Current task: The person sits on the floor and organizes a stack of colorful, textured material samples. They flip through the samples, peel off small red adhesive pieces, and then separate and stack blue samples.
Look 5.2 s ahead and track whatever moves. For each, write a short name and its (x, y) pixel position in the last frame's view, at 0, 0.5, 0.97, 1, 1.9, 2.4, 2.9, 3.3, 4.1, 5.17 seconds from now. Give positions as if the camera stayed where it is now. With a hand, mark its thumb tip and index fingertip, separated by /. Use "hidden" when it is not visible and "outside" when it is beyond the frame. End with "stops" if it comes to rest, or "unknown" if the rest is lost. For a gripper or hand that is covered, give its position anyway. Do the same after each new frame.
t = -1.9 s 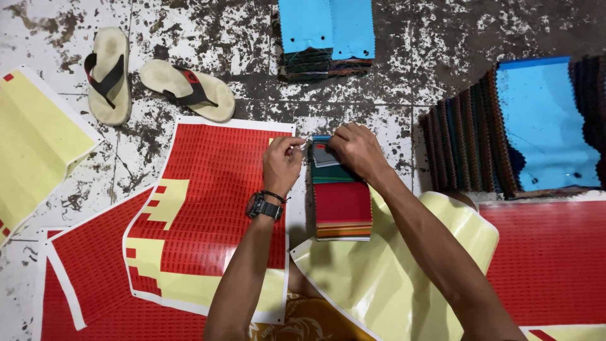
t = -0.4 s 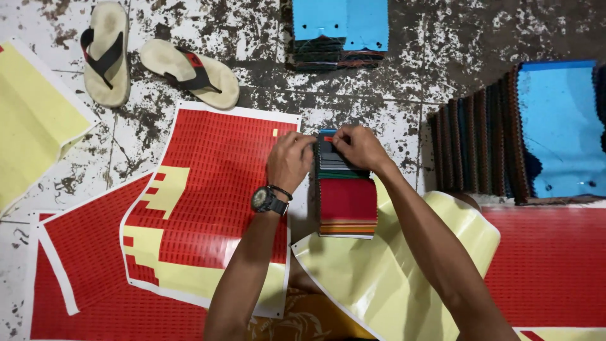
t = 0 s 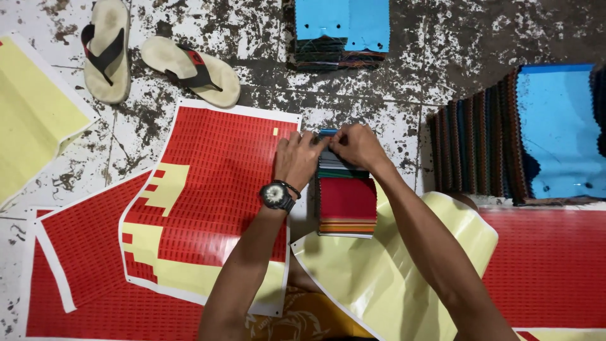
multicolored fabric swatch book: (345, 184) (346, 184) (346, 187) (346, 186) (345, 187) (344, 190) (336, 195) stops
left hand: (313, 148)/(326, 143) (309, 153)/(320, 140) (311, 146)/(325, 134) (311, 146)/(324, 133) (325, 172)/(332, 159) (328, 172)/(329, 166) (230, 237)/(239, 226) (242, 271)/(236, 261) (233, 280)/(232, 273) (234, 281)/(227, 271)
right hand: (333, 148)/(334, 148) (343, 137)/(348, 140) (341, 151)/(341, 138) (342, 155)/(340, 140) (348, 176)/(346, 169) (350, 181)/(348, 175) (264, 260)/(257, 246) (248, 271)/(253, 253) (248, 277)/(255, 263) (241, 278)/(250, 261)

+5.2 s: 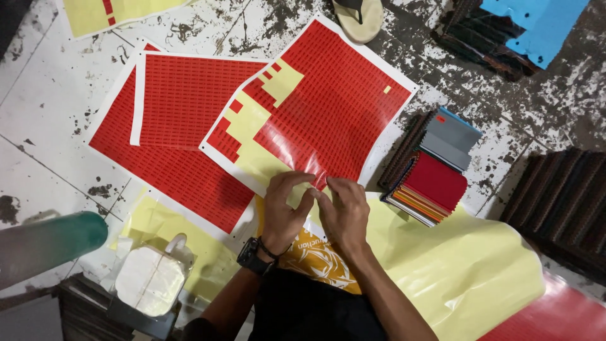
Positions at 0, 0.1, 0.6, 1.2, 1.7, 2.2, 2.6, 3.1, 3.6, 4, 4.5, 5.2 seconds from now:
left hand: (314, 190)/(314, 178) (313, 189)/(313, 176) (311, 188)/(310, 168) (312, 189)/(303, 161) (316, 193)/(305, 165) (303, 186)/(296, 158) (304, 191)/(296, 161) (301, 185)/(285, 158) (302, 186)/(300, 163) (310, 194)/(299, 165) (295, 176)/(281, 158) (285, 168)/(269, 151)
right hand: (313, 193)/(327, 183) (313, 192)/(325, 185) (314, 191)/(325, 188) (319, 198)/(323, 185) (320, 191)/(321, 188) (315, 187)/(330, 172) (316, 184)/(323, 181) (313, 184)/(327, 168) (315, 183)/(319, 182) (319, 184)/(322, 184) (310, 180)/(318, 169) (313, 197)/(309, 197)

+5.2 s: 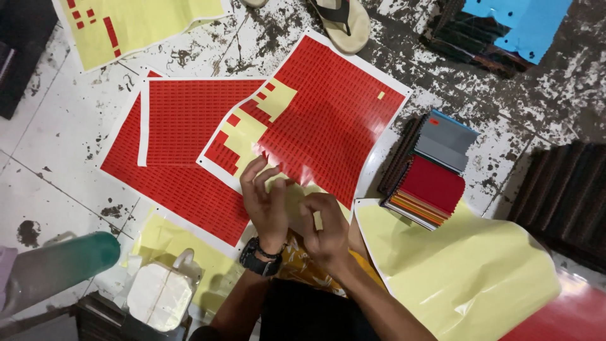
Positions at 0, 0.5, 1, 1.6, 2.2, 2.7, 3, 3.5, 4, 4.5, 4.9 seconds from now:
small red sticker: hidden hidden hidden hidden hidden hidden hidden (444, 105) (427, 108) stops
left hand: (278, 178)/(263, 162) (277, 177)/(253, 158) (284, 178)/(269, 160) (286, 179)/(278, 165) (276, 150)/(271, 136) (454, 124)/(465, 126) (493, 124)/(489, 146) (434, 93)/(437, 104) (416, 97)/(420, 107) (418, 96)/(421, 109) (422, 100)/(425, 111)
right hand: (307, 204)/(303, 204) (307, 188)/(310, 175) (304, 187)/(306, 178) (307, 186)/(312, 178) (319, 204)/(322, 198) (448, 180)/(458, 170) (503, 158)/(507, 147) (443, 125)/(448, 121) (448, 133)/(449, 137) (442, 136)/(445, 132) (441, 129)/(443, 124)

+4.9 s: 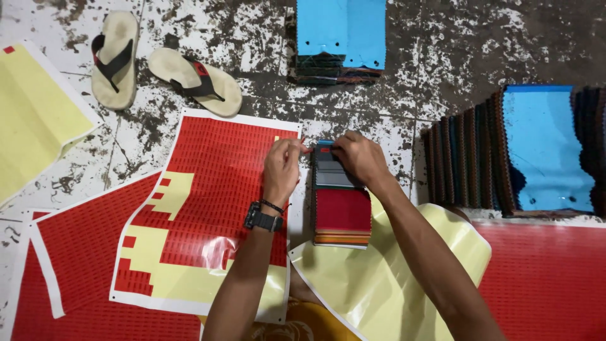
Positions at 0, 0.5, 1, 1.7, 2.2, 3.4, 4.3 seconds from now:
small red sticker: (310, 150) (306, 151) (321, 154) (325, 151) hidden hidden hidden
left hand: (296, 145)/(306, 151) (294, 146)/(304, 152) (309, 136)/(319, 151) (305, 159)/(313, 154) (312, 158)/(321, 153) (301, 152)/(313, 143) (298, 156)/(313, 140)
right hand: (335, 153)/(335, 148) (334, 151)/(341, 157) (328, 161)/(326, 156) (329, 155)/(327, 155) (335, 159)/(337, 151) (328, 155)/(327, 154) (335, 149)/(336, 147)

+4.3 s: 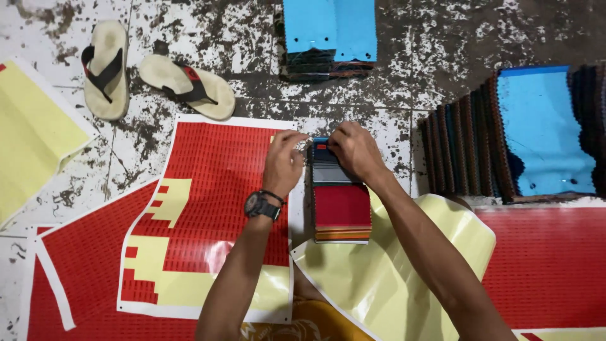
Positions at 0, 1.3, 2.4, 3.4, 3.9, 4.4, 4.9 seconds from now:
left hand: (294, 155)/(308, 138) (299, 154)/(309, 142) (303, 157)/(317, 150) (295, 143)/(298, 127) (307, 138)/(311, 125) (297, 148)/(310, 143) (304, 155)/(318, 152)
right hand: (331, 145)/(332, 144) (326, 153)/(324, 150) (327, 153)/(326, 152) (331, 164)/(326, 153) (328, 158)/(323, 157) (328, 151)/(327, 153) (327, 154)/(327, 154)

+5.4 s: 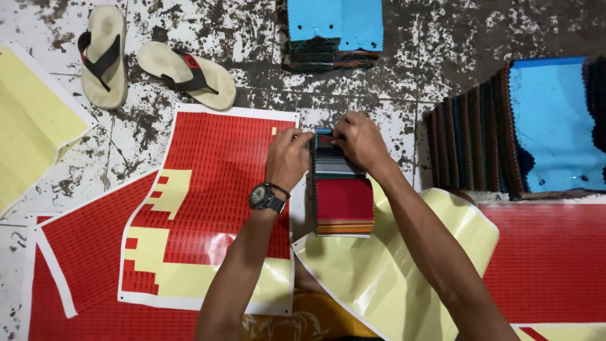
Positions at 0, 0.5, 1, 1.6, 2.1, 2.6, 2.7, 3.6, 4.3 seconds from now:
small red sticker: hidden (310, 159) (315, 157) hidden hidden hidden hidden (321, 146) (322, 138)
left hand: (302, 149)/(311, 138) (323, 121)/(325, 114) (331, 120)/(323, 113) (303, 141)/(309, 136) (308, 150)/(323, 141) (300, 149)/(306, 138) (297, 149)/(305, 140) (322, 112)/(325, 110) (309, 148)/(318, 149)
right hand: (336, 142)/(338, 138) (325, 151)/(321, 147) (322, 152)/(320, 152) (329, 143)/(329, 143) (330, 147)/(332, 145) (336, 145)/(336, 138) (333, 143)/(335, 140) (326, 148)/(323, 148) (326, 143)/(328, 145)

